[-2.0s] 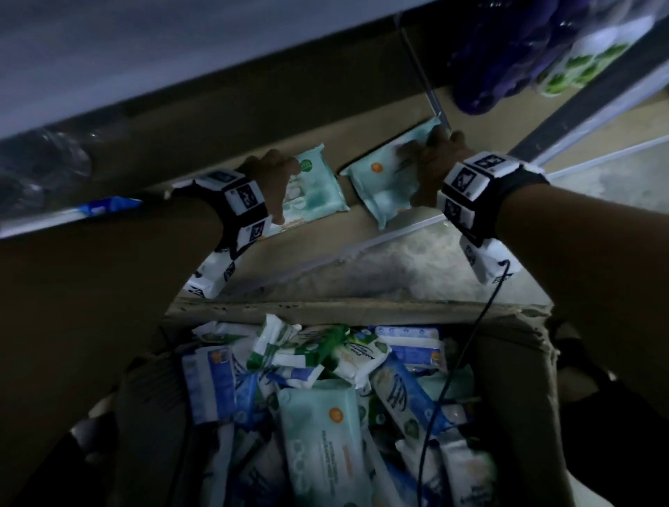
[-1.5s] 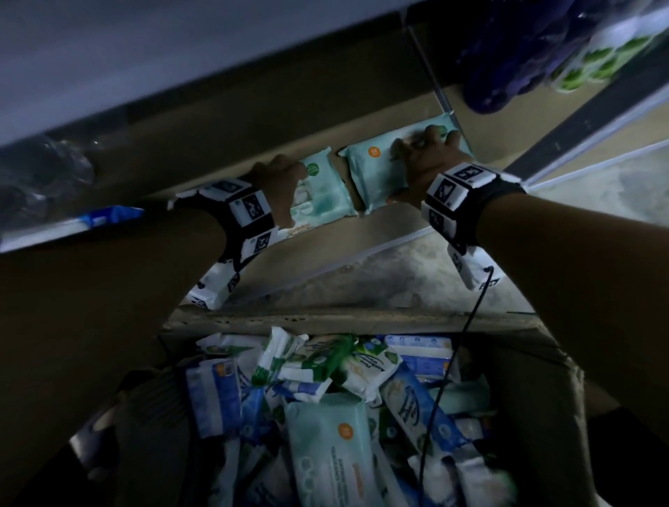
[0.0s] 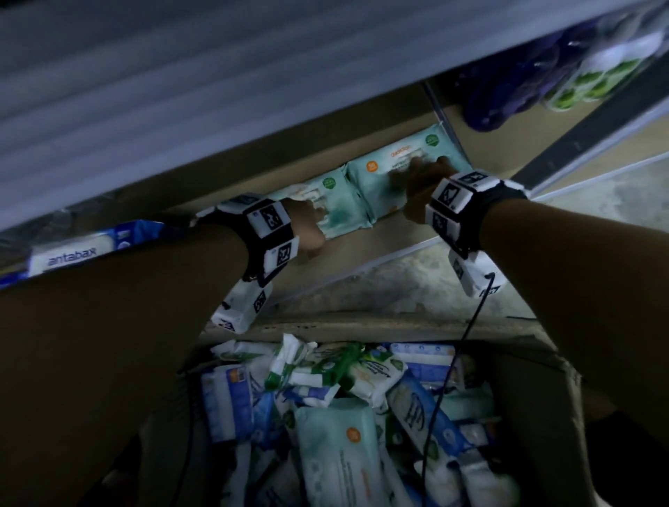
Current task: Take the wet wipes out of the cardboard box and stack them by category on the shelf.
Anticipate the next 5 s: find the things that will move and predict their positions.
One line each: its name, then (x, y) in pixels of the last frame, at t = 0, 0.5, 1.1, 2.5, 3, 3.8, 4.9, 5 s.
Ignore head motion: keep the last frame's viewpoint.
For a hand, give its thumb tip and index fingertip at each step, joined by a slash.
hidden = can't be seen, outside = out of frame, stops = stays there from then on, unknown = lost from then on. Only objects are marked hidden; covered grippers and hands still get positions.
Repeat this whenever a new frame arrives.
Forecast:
large teal wipes pack: (326, 204) (324, 214) (300, 233) stops
large teal wipes pack: (402, 169) (412, 188) stops
large teal wipes pack: (340, 458) (340, 458) (340, 458) (307, 488) (286, 487) (276, 493) outside outside
large teal wipes pack: (467, 404) (467, 404) hidden hidden hidden outside (408, 486) (415, 489)
left hand: (316, 235)/(315, 199) (297, 251)/(297, 220) (310, 485)/(304, 437) (297, 487)/(277, 463) (257, 470)/(251, 459) (254, 486)/(211, 442) outside/(276, 444) outside/(313, 457)
right hand: (407, 201)/(407, 174) (432, 249)/(420, 210) (448, 471)/(435, 412) (453, 420)/(450, 388) (446, 455)/(454, 449) outside outside/(420, 447) outside/(428, 447)

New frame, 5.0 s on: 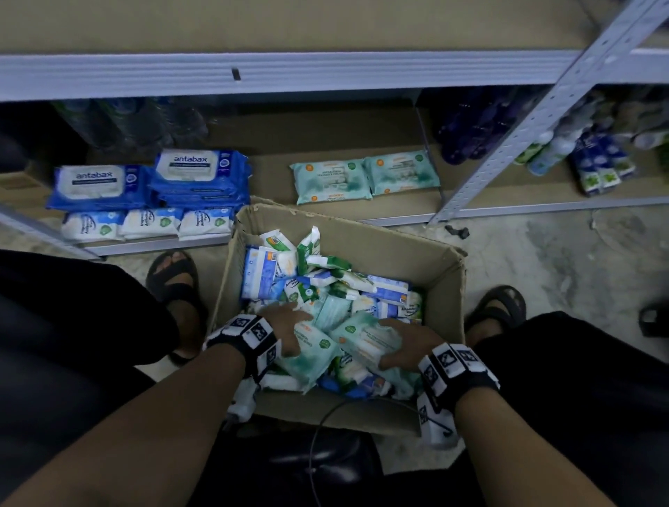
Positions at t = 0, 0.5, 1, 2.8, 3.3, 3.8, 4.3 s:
large teal wipes pack: (308, 352) (309, 346) (302, 328) (350, 183) (349, 176) (348, 172) (355, 170)
large teal wipes pack: (368, 343) (376, 327) (364, 328) (420, 195) (404, 176) (394, 164) (394, 160)
left hand: (290, 353)/(309, 313) (291, 364)/(292, 310) (295, 347)/(277, 297) (352, 221)/(333, 168) unknown
right hand: (377, 364)/(381, 319) (384, 342)/(394, 340) (372, 350)/(363, 299) (427, 224)/(442, 177) unknown

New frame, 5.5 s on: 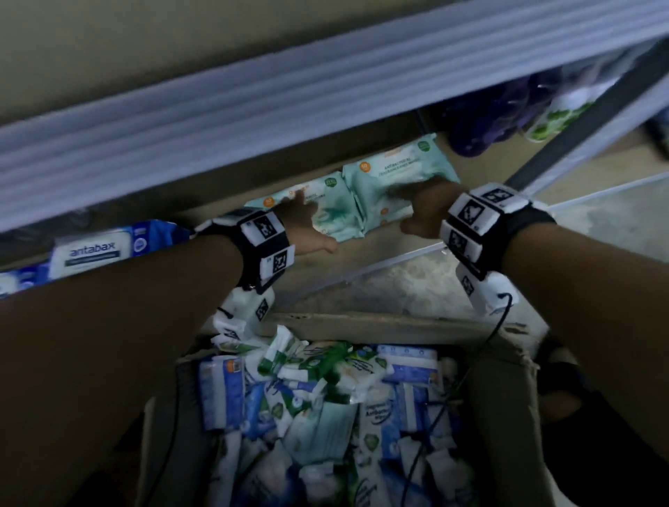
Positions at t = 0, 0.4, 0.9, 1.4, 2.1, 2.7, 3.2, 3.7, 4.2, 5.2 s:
large teal wipes pack: (319, 209) (315, 223) (292, 254) stops
large teal wipes pack: (321, 433) (321, 433) (321, 433) (321, 433) (321, 433) (328, 439) (320, 458) outside outside (347, 243)
small green-white wipes pack: (368, 483) (368, 483) (368, 483) (368, 483) (368, 483) (379, 479) (396, 482) (399, 479) (419, 487) (479, 256)
left hand: (337, 245)/(312, 196) (330, 253)/(304, 217) (301, 396)/(286, 362) (313, 453)/(300, 451) (318, 442)/(274, 421) (323, 457)/(297, 437) (328, 477)/(305, 463) outside/(327, 482) outside (364, 271)/(341, 180)
right hand: (402, 222)/(401, 191) (417, 271)/(411, 229) (406, 424)/(407, 374) (422, 476)/(428, 443) outside/(400, 494) (394, 500)/(404, 473) (404, 487)/(427, 494) outside/(415, 480) outside/(402, 495) (493, 264)/(517, 249)

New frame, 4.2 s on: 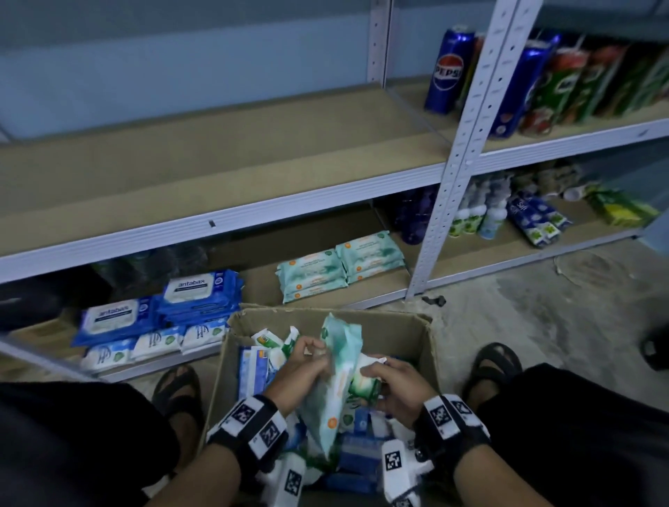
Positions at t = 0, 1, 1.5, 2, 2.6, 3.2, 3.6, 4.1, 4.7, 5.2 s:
large teal wipes pack: (333, 382) (330, 261) (322, 266) (325, 263) (315, 264) stops
small green-white wipes pack: (366, 378) (396, 275) (380, 285) (382, 292) (377, 287) (388, 280) (382, 279) (391, 278) stops
left hand: (332, 367)/(327, 352) (338, 268)/(329, 235) (315, 274)/(317, 246) (321, 274)/(319, 243) (325, 295)/(326, 260) (325, 296)/(325, 260) (327, 274)/(323, 258) (309, 296)/(308, 284) (293, 361)/(283, 343) (295, 348)/(292, 350)
right hand: (359, 376)/(354, 368) (399, 273)/(407, 264) (386, 273)/(392, 273) (384, 276)/(392, 268) (373, 291)/(376, 290) (386, 276)/(389, 272) (378, 272)/(383, 269) (357, 299)/(352, 295) (321, 371)/(327, 356) (304, 367)/(326, 365)

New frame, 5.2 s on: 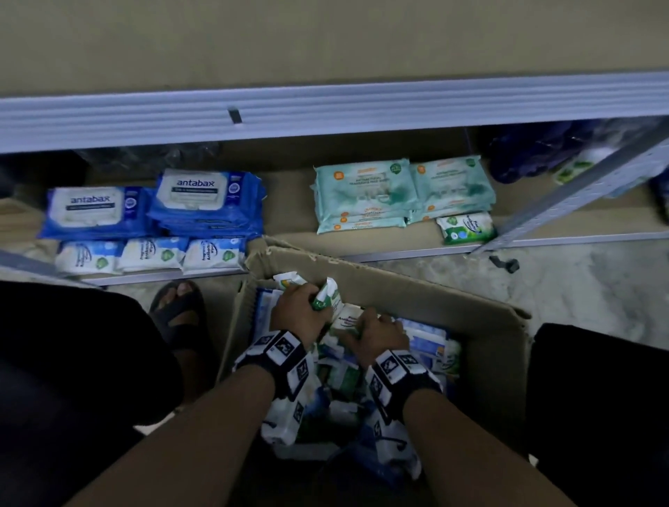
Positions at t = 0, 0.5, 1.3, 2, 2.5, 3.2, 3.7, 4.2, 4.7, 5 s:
small green-white wipes pack: (326, 298) (328, 325) (355, 350) (392, 286) (399, 235) (388, 242) (380, 246) (376, 246) stops
small green-white wipes pack: (346, 324) (369, 355) (413, 339) (452, 283) (467, 232) (422, 237) (418, 239) (417, 242) (408, 243) (408, 244)
left hand: (331, 305)/(325, 305) (326, 317)/(312, 300) (350, 395)/(346, 349) (410, 326)/(384, 298) (408, 253)/(378, 229) (384, 253)/(370, 231) (368, 248)/(363, 236) (369, 246)/(367, 231) (364, 248)/(362, 230) (368, 252)/(363, 231)
right hand: (338, 329)/(364, 328) (374, 365)/(386, 345) (409, 382)/(442, 353) (474, 306)/(507, 304) (480, 227)/(490, 234) (448, 237)/(459, 231) (440, 238)/(458, 231) (448, 233)/(458, 232) (448, 238)/(454, 234) (435, 242)/(433, 227)

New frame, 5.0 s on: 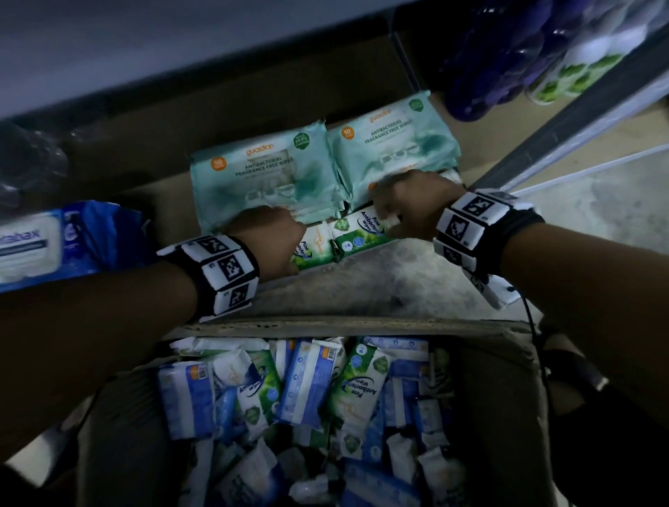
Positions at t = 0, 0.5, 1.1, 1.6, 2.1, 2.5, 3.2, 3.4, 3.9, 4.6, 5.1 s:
small green-white wipes pack: (313, 247) (316, 245) (302, 257) (287, 263) stops
small green-white wipes pack: (307, 437) (307, 437) (307, 437) (307, 437) (307, 437) (307, 437) (315, 455) (313, 467) (302, 481) (304, 494) (312, 482)
small green-white wipes pack: (359, 385) (359, 385) (359, 385) (359, 385) (359, 385) (349, 392) (365, 408) (367, 413) (380, 467) outside (434, 462)
left hand: (298, 269)/(288, 240) (302, 270)/(278, 247) (292, 313)/(243, 287) (228, 473)/(212, 452) outside/(249, 478) outside/(299, 457) (304, 505)/outside outside outside outside/(271, 476) outside
right hand: (388, 232)/(383, 210) (387, 232)/(371, 211) (399, 281)/(390, 243) (344, 471)/(346, 434) (337, 498)/(344, 454) (369, 420)/(356, 372) (364, 446)/(381, 388) (372, 454)/(382, 404) outside/(388, 470) outside (451, 506)/(494, 500)

